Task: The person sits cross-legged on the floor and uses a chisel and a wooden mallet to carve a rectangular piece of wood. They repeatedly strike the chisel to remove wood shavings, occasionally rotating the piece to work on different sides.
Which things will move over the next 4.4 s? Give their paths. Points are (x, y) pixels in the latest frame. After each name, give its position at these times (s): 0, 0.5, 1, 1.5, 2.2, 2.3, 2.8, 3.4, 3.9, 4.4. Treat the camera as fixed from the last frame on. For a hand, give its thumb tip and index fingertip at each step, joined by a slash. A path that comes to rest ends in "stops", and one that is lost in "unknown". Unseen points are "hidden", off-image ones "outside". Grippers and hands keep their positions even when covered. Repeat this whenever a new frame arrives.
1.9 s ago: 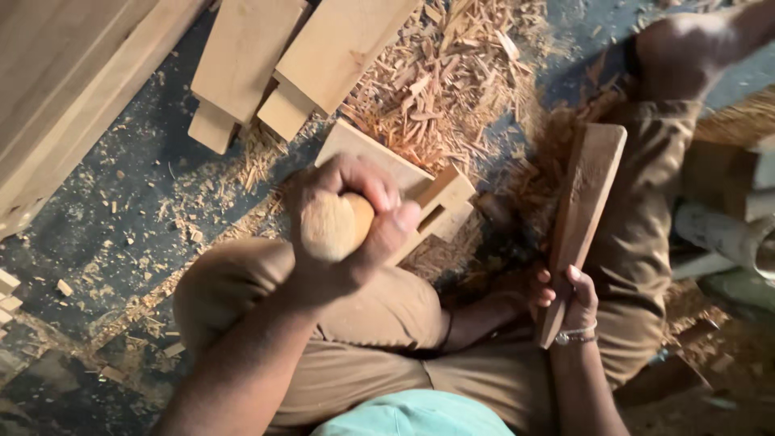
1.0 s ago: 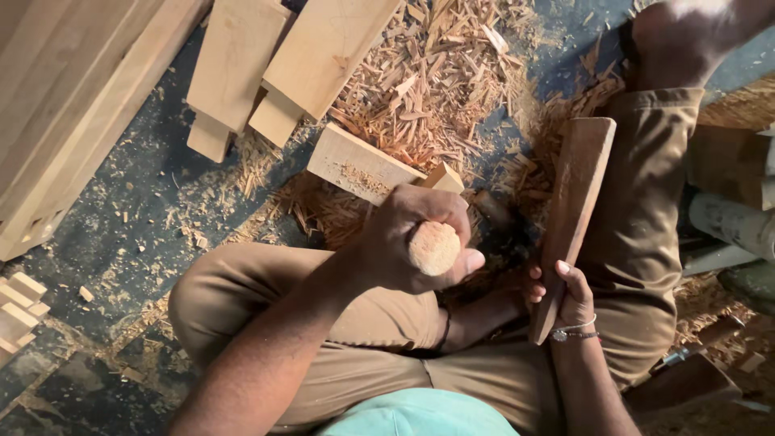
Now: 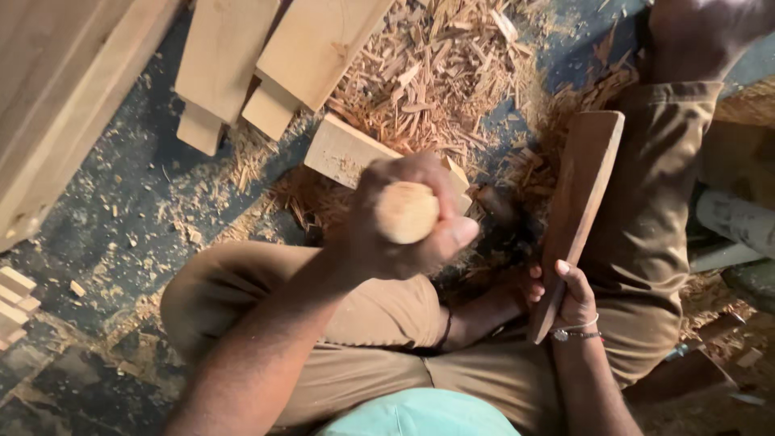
wooden mallet: (579, 212) (566, 206) (648, 181) (751, 195) outside (602, 152) (587, 158) (595, 164) (602, 176) (585, 170)
chisel with reddish-brown handle: (408, 213) (489, 218) (514, 158) (516, 157) (505, 158) (505, 160) (488, 171) (487, 181) (214, 79) (384, 111)
left hand: (465, 225)/(440, 211) (510, 247)/(498, 193) (543, 190)/(532, 164) (528, 187)/(533, 156) (514, 187)/(523, 163) (516, 184)/(521, 158) (503, 191)/(500, 167) (510, 206)/(502, 189) (288, 55)/(257, 59) (415, 122)/(396, 90)
right hand: (564, 264)/(539, 260) (558, 249)/(537, 250) (600, 273)/(600, 252) (687, 309)/(714, 262) (663, 300)/(704, 242) (620, 283)/(669, 232) (619, 297)/(667, 241) (583, 281)/(624, 227) (581, 237)/(554, 235) (556, 230)/(539, 223)

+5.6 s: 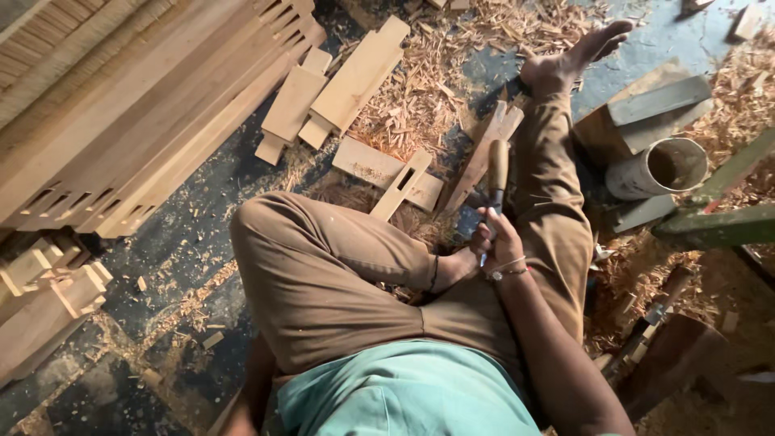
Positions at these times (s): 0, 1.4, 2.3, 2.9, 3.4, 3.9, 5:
wooden mallet: (480, 157) (480, 157) (508, 167) (587, 151) (592, 109) (579, 103) (484, 132)
chisel with tan handle: (496, 188) (424, 201) (394, 125) (435, 151) (450, 165) (455, 165) (449, 175)
wooden rail with mortise slot: (402, 185) (420, 223) stops
left hand: (264, 322)/(254, 309) (378, 188)/(380, 164) (429, 164)/(414, 172) (464, 184)/(448, 179) (470, 198)/(465, 182) (475, 195)/(463, 186) (467, 202)/(458, 192)
right hand: (494, 210)/(483, 211) (458, 230)/(445, 252) (497, 214)/(511, 201) (572, 207)/(601, 175) (546, 223)/(551, 183) (553, 234)/(589, 179) (521, 230)/(544, 163)

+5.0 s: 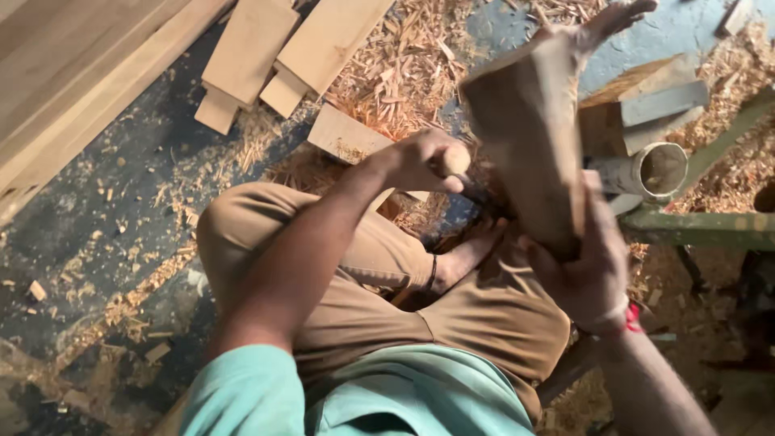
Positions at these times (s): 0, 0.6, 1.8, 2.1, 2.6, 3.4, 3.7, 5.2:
wooden mallet: (535, 151) (557, 135) (515, 161) (526, 169) (498, 178) (492, 201) (492, 215) (474, 196)
chisel with tan handle: (448, 162) (438, 145) (436, 172) (432, 178) (431, 175) (427, 182) (300, 92) (493, 189)
left hand: (459, 188)/(448, 176) (453, 182)/(447, 164) (443, 204)/(451, 189) (433, 206)/(453, 178) (434, 189)/(430, 188) (435, 203)/(447, 183) (355, 80)/(333, 77) (180, 196)/(154, 175)
right hand: (532, 242)/(579, 183) (521, 237)/(574, 176) (514, 256)/(547, 204) (514, 265)/(570, 208) (507, 273)/(548, 216) (495, 257)/(518, 203) (488, 253)/(504, 216) (477, 216)/(472, 223)

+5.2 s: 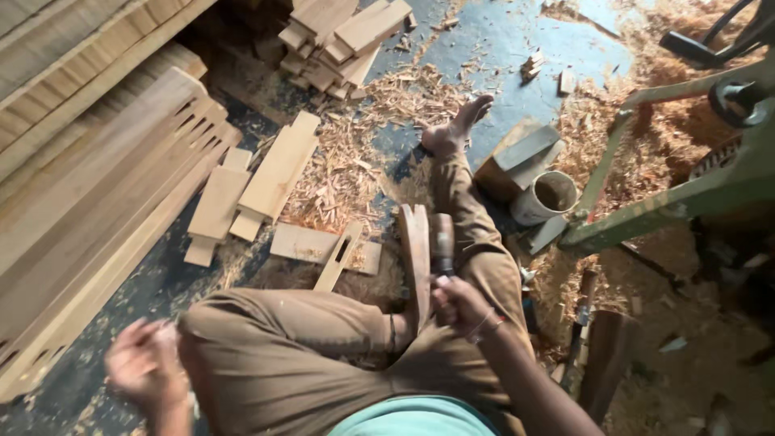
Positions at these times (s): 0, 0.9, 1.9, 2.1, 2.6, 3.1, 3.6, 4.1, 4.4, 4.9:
wooden mallet: (415, 260) (415, 260) (415, 260) (415, 260) (415, 260) (426, 274) (429, 282) stops
chisel with reddish-brown handle: hidden (453, 250) (460, 255) (459, 256) (332, 359) (321, 299) (322, 299) (324, 303) stops
wooden rail with mortise slot: (339, 257) (305, 248) (339, 256) stops
left hand: (176, 329)/(155, 317) (235, 413)/(225, 409) (234, 427)/(223, 427) (226, 426)/(214, 425) (336, 372)/(337, 343) (335, 302)/(334, 289) (337, 308)/(333, 295) (337, 318)/(336, 302) stops
right hand: (438, 282)/(437, 290) (454, 267)/(435, 269) (465, 274)/(444, 275) (459, 287)/(446, 283) (376, 383)/(383, 383) (419, 292)/(440, 268) (419, 296)/(434, 277) stops

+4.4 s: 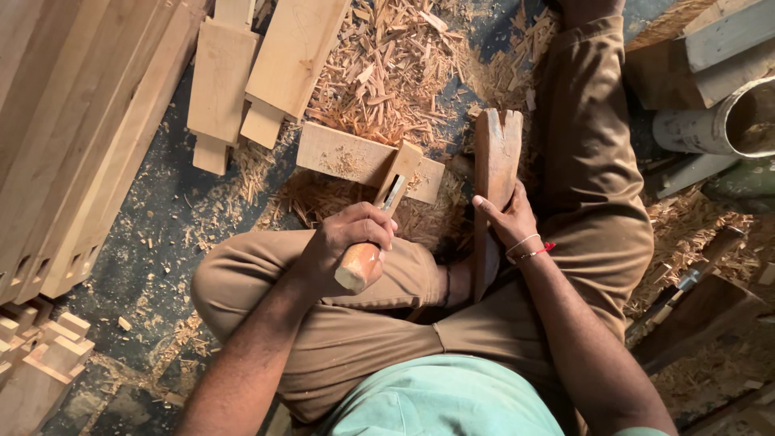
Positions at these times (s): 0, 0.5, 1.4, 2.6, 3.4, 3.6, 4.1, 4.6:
wooden mallet: (495, 188) (494, 186) (518, 180) (490, 169) (566, 181) (575, 161) (592, 193) (590, 188)
chisel with reddish-brown handle: (368, 245) (369, 246) (396, 182) (431, 133) (353, 140) (346, 170) (362, 228) (361, 227)
left hand: (382, 261)/(382, 247) (386, 264)/(386, 249) (414, 195)/(416, 177) (447, 152)/(448, 124) (396, 150)/(383, 146) (382, 179)/(372, 171) (387, 238)/(382, 232) (385, 232)/(382, 230)
right hand: (477, 200)/(501, 173) (476, 198)/(500, 172) (508, 250)/(525, 195) (517, 266)/(586, 227) (547, 266)/(595, 221) (558, 246)/(582, 208) (569, 243)/(579, 230) (569, 242)/(581, 231)

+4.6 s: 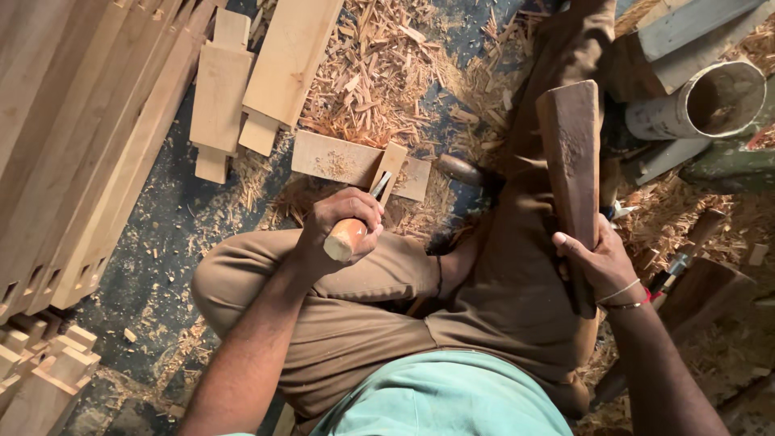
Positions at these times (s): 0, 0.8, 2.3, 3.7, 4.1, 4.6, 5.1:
wooden mallet: (573, 182) (570, 181) (392, 195) outside (506, 93) (491, 106) (485, 116)
chisel with reddish-brown handle: (354, 225) (373, 231) hidden (424, 125) (431, 126) (436, 131) (439, 125)
left hand: (378, 230)/(373, 227) (396, 236)/(390, 229) (390, 166)/(382, 157) (447, 139)/(439, 119) (452, 135)/(452, 115) (452, 109)/(460, 125) (448, 115)/(459, 116)
right hand: (558, 236)/(570, 225) (554, 234)/(566, 221) (472, 246)/(449, 195) (685, 283)/outside (553, 205)/(566, 154) (532, 214)/(551, 163) (526, 223)/(562, 157)

